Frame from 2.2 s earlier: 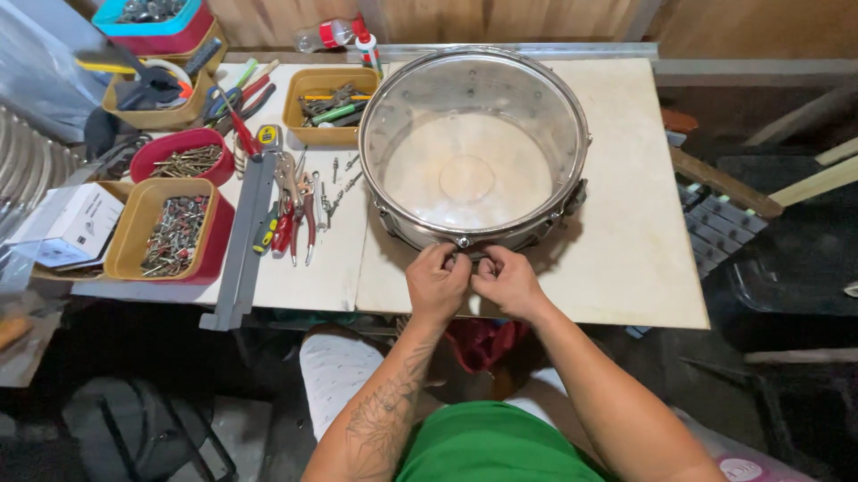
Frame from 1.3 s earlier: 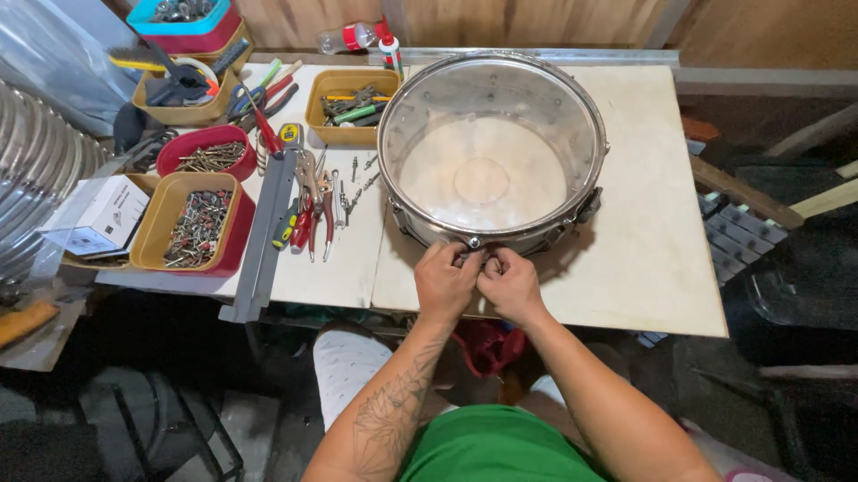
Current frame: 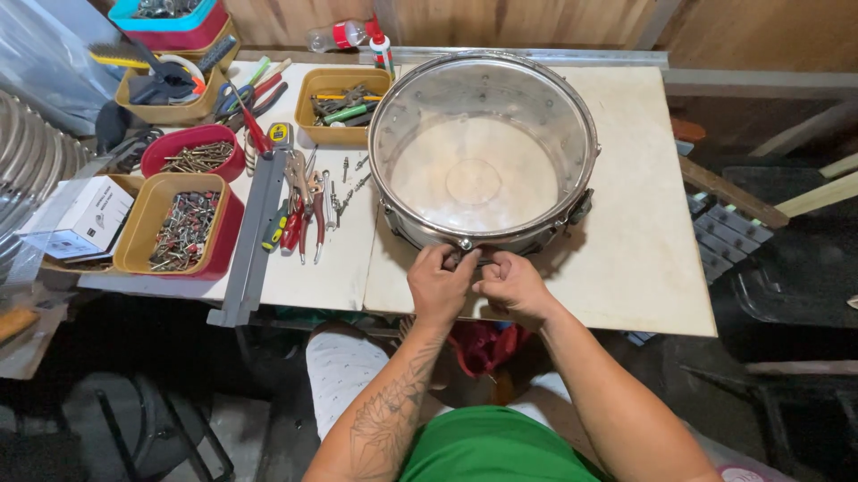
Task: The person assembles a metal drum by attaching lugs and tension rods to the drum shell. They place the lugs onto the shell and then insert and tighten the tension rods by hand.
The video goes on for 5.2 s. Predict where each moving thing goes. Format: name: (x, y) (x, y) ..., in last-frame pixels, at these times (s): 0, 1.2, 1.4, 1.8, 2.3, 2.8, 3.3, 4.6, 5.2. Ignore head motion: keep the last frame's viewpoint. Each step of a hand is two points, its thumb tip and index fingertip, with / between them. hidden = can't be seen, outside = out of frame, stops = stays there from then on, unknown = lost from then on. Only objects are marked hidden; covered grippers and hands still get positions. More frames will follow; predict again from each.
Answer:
metal snare drum with clear head: (483, 154) (483, 154) (483, 154) (483, 158) (499, 164) (517, 167) stops
steel tension rod: (465, 246) (465, 246) (464, 246) (550, 259) stops
steel tension rod: hidden hidden hidden hidden hidden hidden (342, 196) (374, 207) (426, 226)
left hand: (473, 253)/(457, 255) (468, 251)/(461, 253) (470, 257)/(455, 255) (395, 242)/(386, 242) (434, 278)/(424, 281) (419, 260)/(417, 246) (333, 212)/(336, 208) (382, 213)/(379, 204) (428, 240)/(433, 221)
right hand: (474, 288)/(494, 274) (471, 289)/(479, 268) (474, 291)/(479, 261) (507, 281)/(515, 273) (511, 290)/(533, 290) (550, 294)/(567, 297) (546, 302)/(563, 299) (545, 299)/(560, 297) (542, 301)/(554, 300)

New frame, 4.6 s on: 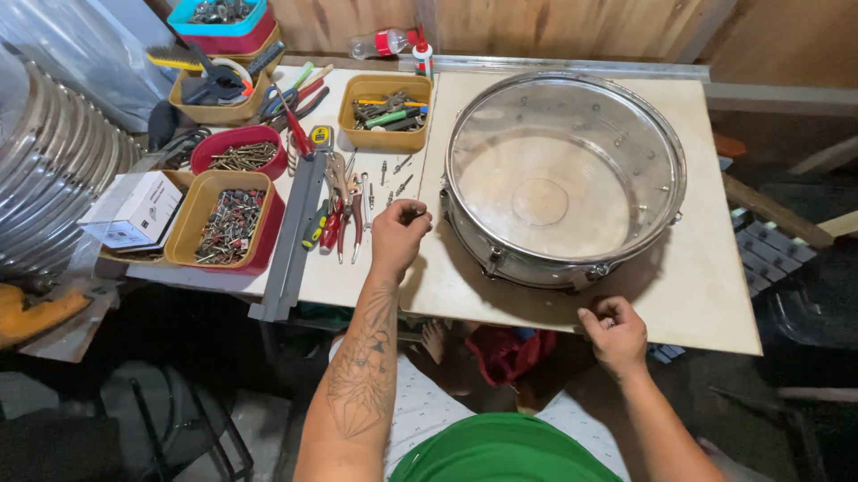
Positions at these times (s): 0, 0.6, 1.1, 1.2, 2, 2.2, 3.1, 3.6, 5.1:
steel tension rod: (418, 212) (477, 232) (490, 238) (493, 241) (497, 245) (499, 244) (496, 249) stops
left hand: (427, 218)/(423, 209) (479, 246)/(484, 228) (495, 248)/(493, 234) (497, 252)/(493, 237) (504, 247)/(499, 242) (503, 245)/(500, 241) (490, 260)/(482, 228) (493, 262)/(474, 237) (494, 266)/(479, 239)

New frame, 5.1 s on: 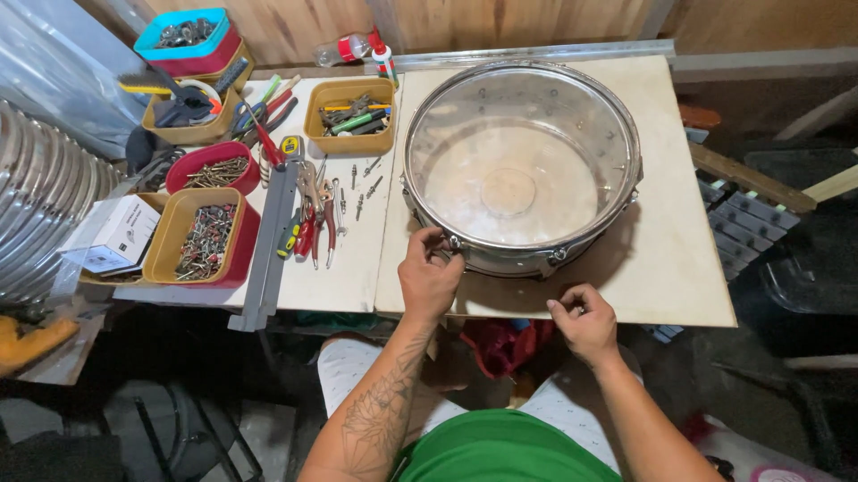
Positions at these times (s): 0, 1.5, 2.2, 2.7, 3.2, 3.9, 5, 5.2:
steel tension rod: hidden hidden (435, 230) (468, 288) (427, 255) (379, 235) (483, 245) (488, 253)
left hand: (456, 260)/(440, 234) (452, 258)/(441, 236) (442, 229)/(442, 223) (475, 293)/(470, 290) (437, 255)/(441, 246) (393, 229)/(386, 226) (486, 247)/(485, 237) (489, 253)/(490, 249)
right hand: (553, 302)/(565, 299) (551, 303)/(563, 301) (568, 291)/(577, 289) (628, 243)/(639, 236) (610, 263)/(620, 252) (499, 326)/(505, 315) (490, 312)/(494, 292) (492, 312)/(493, 291)

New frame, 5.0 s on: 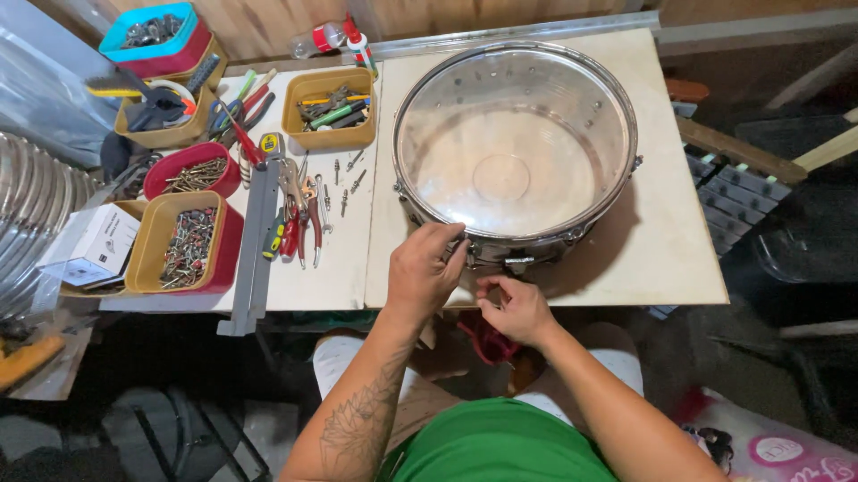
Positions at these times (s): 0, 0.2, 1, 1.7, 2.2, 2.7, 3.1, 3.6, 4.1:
left hand: (466, 240)/(464, 229) (469, 245)/(470, 241) (459, 251)/(462, 248) (463, 252)/(461, 250) (464, 254)/(462, 248) (468, 263)/(456, 252) (471, 254)/(465, 254) stops
right hand: (477, 303)/(480, 283) (479, 303)/(480, 282) (492, 308)/(492, 293) (570, 261)/(570, 261) stops

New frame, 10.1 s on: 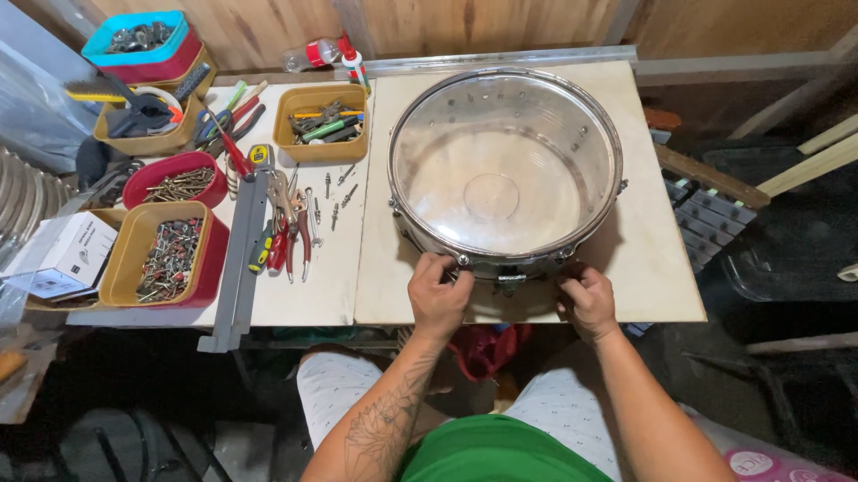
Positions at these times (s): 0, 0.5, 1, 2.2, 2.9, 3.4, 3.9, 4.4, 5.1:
right hand: (558, 280)/(560, 280) (559, 281)/(563, 286) (466, 336)/(477, 281) (470, 313)/(472, 271) (485, 310)/(464, 263) stops

